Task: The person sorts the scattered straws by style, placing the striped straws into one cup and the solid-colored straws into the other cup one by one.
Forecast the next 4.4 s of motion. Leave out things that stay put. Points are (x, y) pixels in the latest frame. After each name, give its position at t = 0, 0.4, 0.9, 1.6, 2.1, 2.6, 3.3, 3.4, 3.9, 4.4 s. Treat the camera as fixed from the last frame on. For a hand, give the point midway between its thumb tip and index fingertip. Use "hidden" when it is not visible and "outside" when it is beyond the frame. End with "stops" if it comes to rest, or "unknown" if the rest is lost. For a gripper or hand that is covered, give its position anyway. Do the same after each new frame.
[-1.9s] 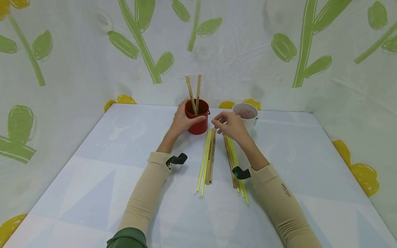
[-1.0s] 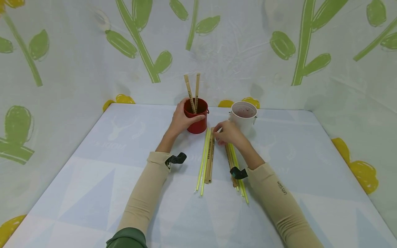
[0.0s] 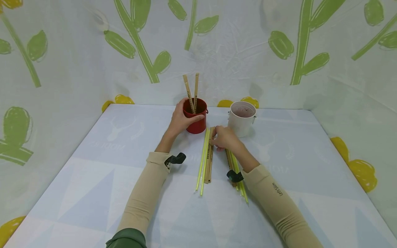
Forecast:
brown paper-wrapped straw: (210, 155) (212, 155) (215, 156) (218, 156) (218, 157) (219, 157) (219, 155) (218, 153) (218, 148) (215, 139)
right hand: (210, 142) (211, 143) (212, 144) (213, 145) (212, 146) (211, 146) (211, 142) (211, 142) (210, 137) (209, 130)

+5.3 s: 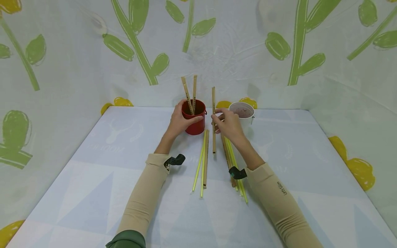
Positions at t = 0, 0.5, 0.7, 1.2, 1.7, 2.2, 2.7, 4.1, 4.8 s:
brown paper-wrapped straw: (214, 121) (213, 113) (213, 100) (208, 79) (202, 86) (201, 98) (200, 98) (192, 98) (192, 98)
right hand: (211, 115) (211, 109) (210, 98) (205, 80) (200, 87) (199, 98) (199, 97) (205, 100) (213, 108)

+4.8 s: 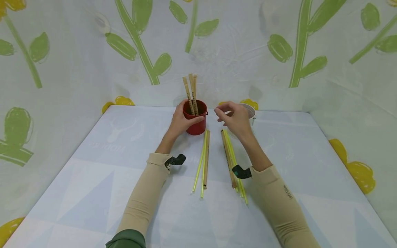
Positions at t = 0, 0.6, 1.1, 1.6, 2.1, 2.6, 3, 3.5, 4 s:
right hand: (215, 109) (222, 113) (224, 116) (218, 122) (217, 135) (219, 143) (219, 147) stops

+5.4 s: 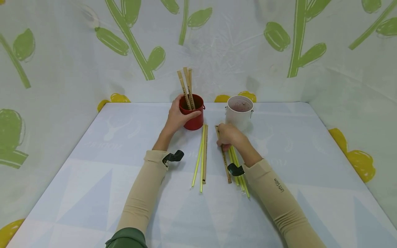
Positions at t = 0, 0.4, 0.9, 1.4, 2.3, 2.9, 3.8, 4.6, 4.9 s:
brown paper-wrapped straw: (224, 154) (223, 154) (223, 154) (224, 151) (222, 143) (220, 138) (219, 135) (216, 125) (209, 111)
right hand: (218, 141) (216, 141) (215, 140) (216, 136) (216, 136) (214, 128) (215, 120) (213, 108) (207, 95)

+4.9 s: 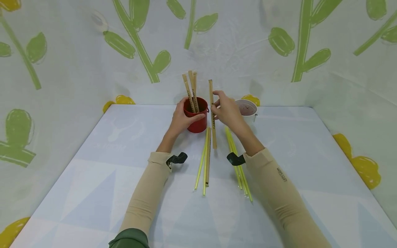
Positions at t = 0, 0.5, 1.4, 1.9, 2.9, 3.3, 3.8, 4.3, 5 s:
brown paper-wrapped straw: (213, 114) (207, 94) (209, 75) (206, 82) (202, 96) (201, 96) stops
right hand: (211, 99) (208, 80) (210, 63) (207, 71) (201, 91) (203, 92) (205, 97) (204, 102) (205, 113)

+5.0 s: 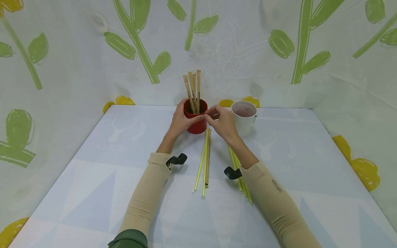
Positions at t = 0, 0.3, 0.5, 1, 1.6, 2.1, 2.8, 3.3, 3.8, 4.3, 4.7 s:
brown paper-wrapped straw: (208, 158) (208, 158) (208, 158) (208, 158) (208, 158) (208, 158) (210, 158) (218, 159) stops
right hand: (205, 114) (205, 118) (205, 120) (205, 125) (206, 136) (207, 140) (209, 143) (211, 143) stops

